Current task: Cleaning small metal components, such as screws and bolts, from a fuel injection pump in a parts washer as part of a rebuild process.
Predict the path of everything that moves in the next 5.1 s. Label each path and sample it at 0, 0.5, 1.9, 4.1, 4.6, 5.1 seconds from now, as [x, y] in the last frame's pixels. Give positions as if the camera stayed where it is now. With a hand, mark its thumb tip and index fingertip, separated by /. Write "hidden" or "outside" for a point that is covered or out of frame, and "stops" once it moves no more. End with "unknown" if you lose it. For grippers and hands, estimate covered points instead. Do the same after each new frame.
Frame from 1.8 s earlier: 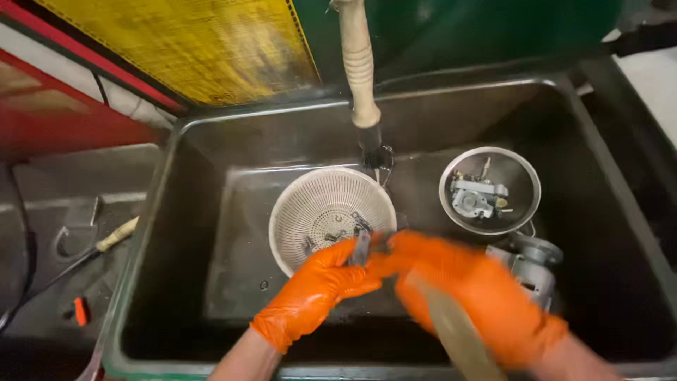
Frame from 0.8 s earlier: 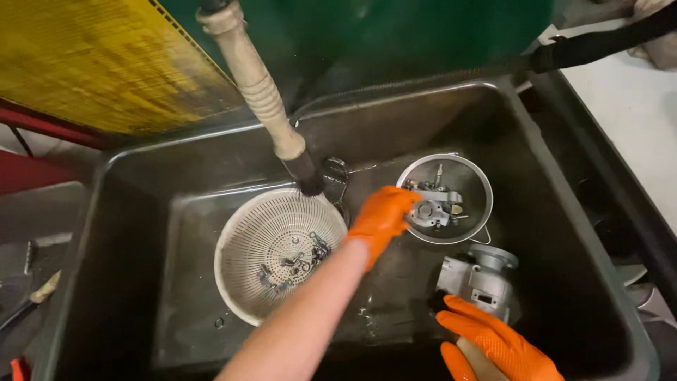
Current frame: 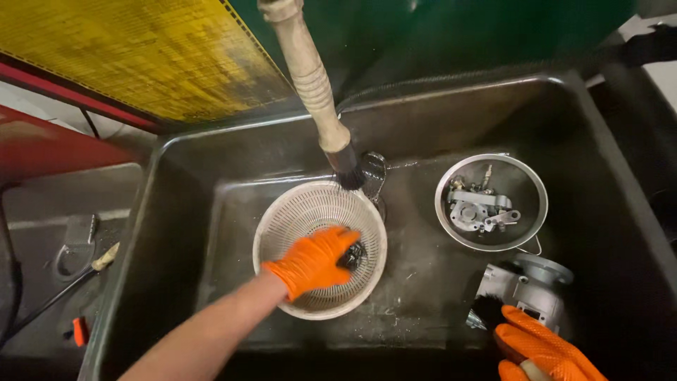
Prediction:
wooden-handled cleaning brush with red collar: [531, 369] [538, 377] outside [452, 332] [538, 378] [527, 369]
small metal fitting: hidden hidden hidden hidden [358, 221] [365, 190]
left hand: [348, 277]/[361, 235] [340, 265]/[351, 248] [336, 250]/[338, 267] [326, 277]/[376, 260] [355, 198]/[350, 210] [346, 174]/[373, 165]
right hand: [498, 369]/[498, 331] [496, 371]/[497, 325] [498, 364]/[487, 331] [399, 304]/[399, 294] [463, 323]/[442, 315] [496, 362]/[473, 337]

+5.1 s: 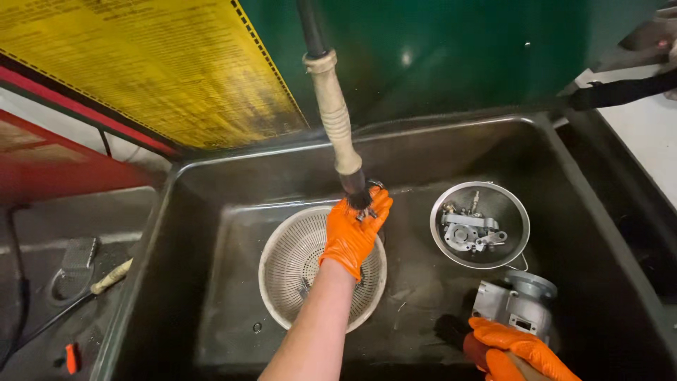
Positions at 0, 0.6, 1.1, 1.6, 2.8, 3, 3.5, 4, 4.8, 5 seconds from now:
wooden-handled cleaning brush with red collar: [520, 366] [515, 371] [510, 367] [509, 368] [508, 368] [506, 368] [508, 369] stops
left hand: [350, 197]/[374, 190] [362, 199]/[369, 200] [357, 205]/[367, 199] [354, 202]/[368, 188] [360, 194]/[367, 190] [366, 197]/[366, 192] [371, 200]/[364, 201] [359, 192]/[369, 185] [458, 210]/[459, 187] [407, 239]/[419, 239]
right hand: [494, 362]/[472, 341] [482, 360]/[470, 344] [481, 363]/[473, 339] [482, 362]/[473, 343] [480, 362]/[474, 341] [480, 364]/[471, 344] stops

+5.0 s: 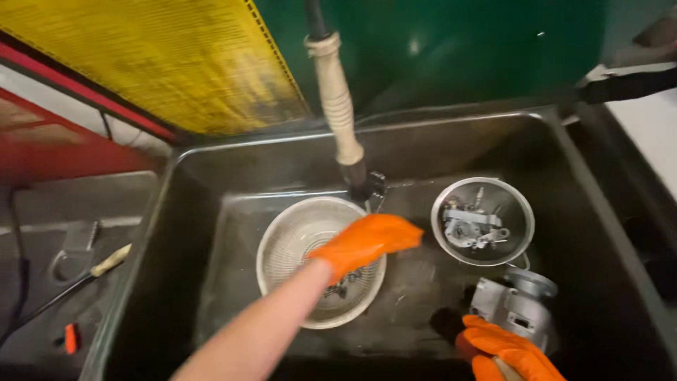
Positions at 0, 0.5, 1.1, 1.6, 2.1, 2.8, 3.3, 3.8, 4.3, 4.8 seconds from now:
wooden-handled cleaning brush with red collar: [505, 368] [498, 364] [481, 365] [457, 379] outside [421, 380] [443, 370] [469, 377] [466, 372] [464, 370]
small metal bolt: hidden hidden [349, 273] [329, 297] [329, 311] [320, 311] [339, 312] [366, 207] [371, 206] [362, 202]
left hand: [408, 231]/[419, 231] [343, 275]/[337, 267] [356, 284]/[373, 275] [320, 290]/[349, 269] [330, 316]/[340, 263] [309, 314]/[344, 250] [328, 304]/[351, 249] [375, 214]/[376, 198] [376, 213]/[380, 196] [367, 204]/[371, 205]
right hand: [473, 361]/[471, 341] [473, 357]/[469, 335] [435, 341]/[417, 317] [407, 347]/[388, 330] [363, 350]/[354, 321] [365, 352]/[354, 320] [397, 341]/[384, 311] [433, 360]/[417, 346] stops

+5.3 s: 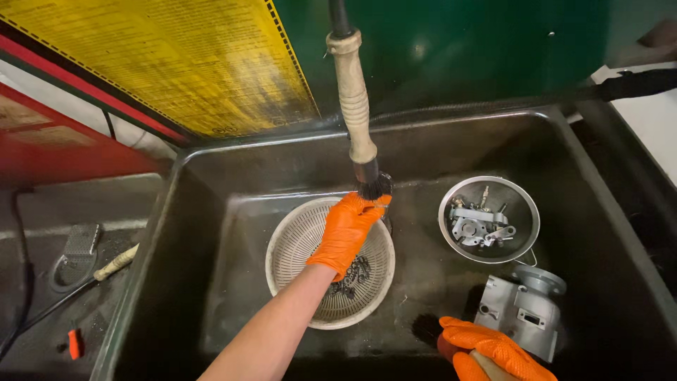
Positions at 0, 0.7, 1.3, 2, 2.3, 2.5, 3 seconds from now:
wooden-handled cleaning brush with red collar: [487, 366] [489, 367] [492, 371] [480, 365] [480, 366] [475, 368] [469, 337]
small metal bolt: [378, 206] [419, 213] [457, 219] hidden hidden hidden hidden
left hand: [380, 208]/[388, 199] [386, 207]/[388, 199] [460, 223]/[456, 223] [339, 286]/[339, 261] [332, 283]/[336, 270] [332, 268]/[341, 260] [321, 270]/[334, 254]
right hand: [457, 356]/[445, 342] [459, 359]/[446, 342] [460, 358]/[449, 343] [454, 371]/[448, 340] [450, 362]/[443, 338] [443, 358]/[434, 340] [401, 307]/[389, 286]

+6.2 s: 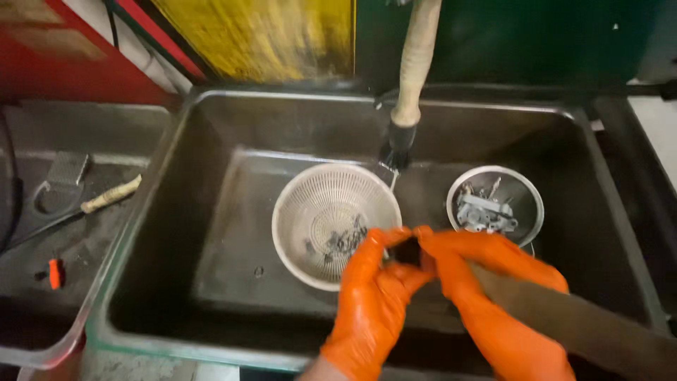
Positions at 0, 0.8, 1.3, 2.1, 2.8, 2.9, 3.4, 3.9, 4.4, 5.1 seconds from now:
wooden-handled cleaning brush with red collar: [550, 312] [486, 326] [462, 325] [474, 327] [485, 331] [487, 331] [486, 335] [481, 333] [475, 327] [496, 297]
white plastic colander: [336, 226] [336, 226] [336, 226] [336, 226] [336, 226] [336, 226] [336, 226] [336, 226] [336, 226] [370, 220]
left hand: [377, 230]/[409, 224] [391, 164]/[409, 159] [385, 150]/[420, 152] [376, 163]/[402, 157] [386, 159]/[403, 157] [398, 159]/[416, 161] [505, 191]/[500, 167] [353, 204]/[348, 207] [302, 243]/[314, 241] [315, 204]/[322, 192]
right hand: [439, 252]/[428, 251] [463, 318]/[451, 309] [456, 323]/[449, 311] [455, 322]/[448, 310] [460, 322]/[451, 311] [463, 322]/[452, 312] [466, 326]/[459, 310] [454, 319]/[446, 310] [448, 309]/[442, 300] [449, 277]/[442, 250]

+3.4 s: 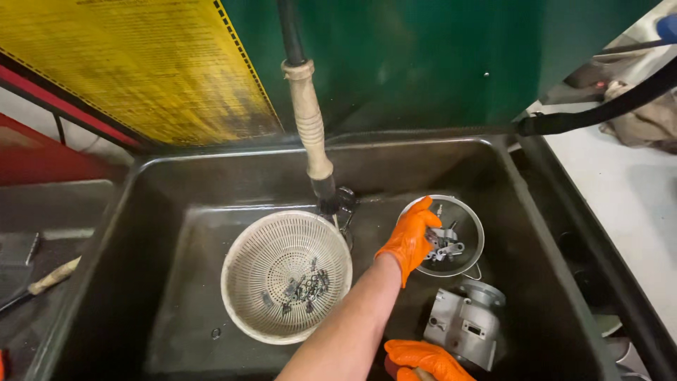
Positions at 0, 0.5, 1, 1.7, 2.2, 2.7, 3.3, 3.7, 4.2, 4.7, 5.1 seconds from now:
wooden-handled cleaning brush with red collar: [421, 374] [408, 375] [404, 369] [420, 334] [412, 324] [408, 338] [437, 319] [377, 331] [394, 337] [381, 311] [388, 313]
white plastic colander: [286, 276] [286, 276] [286, 276] [312, 267] [335, 239] stops
left hand: [435, 222]/[432, 198] [291, 255]/[291, 257] [258, 297]/[271, 293] [256, 259]/[267, 244] [306, 263]/[310, 259] [335, 261]/[337, 250] [326, 239]/[328, 244] [331, 255]/[337, 263] [331, 266]/[339, 274] [323, 257]/[328, 270] [321, 255]/[335, 264]
right hand: [400, 367]/[396, 351] [384, 363]/[375, 355] [379, 353]/[373, 345] [376, 320]/[372, 292] [376, 319]/[375, 300] [381, 339]/[375, 314] [383, 301]/[384, 283] [344, 290]/[338, 277] [362, 308]/[352, 289] [357, 296]/[349, 277] [352, 292]/[341, 276]

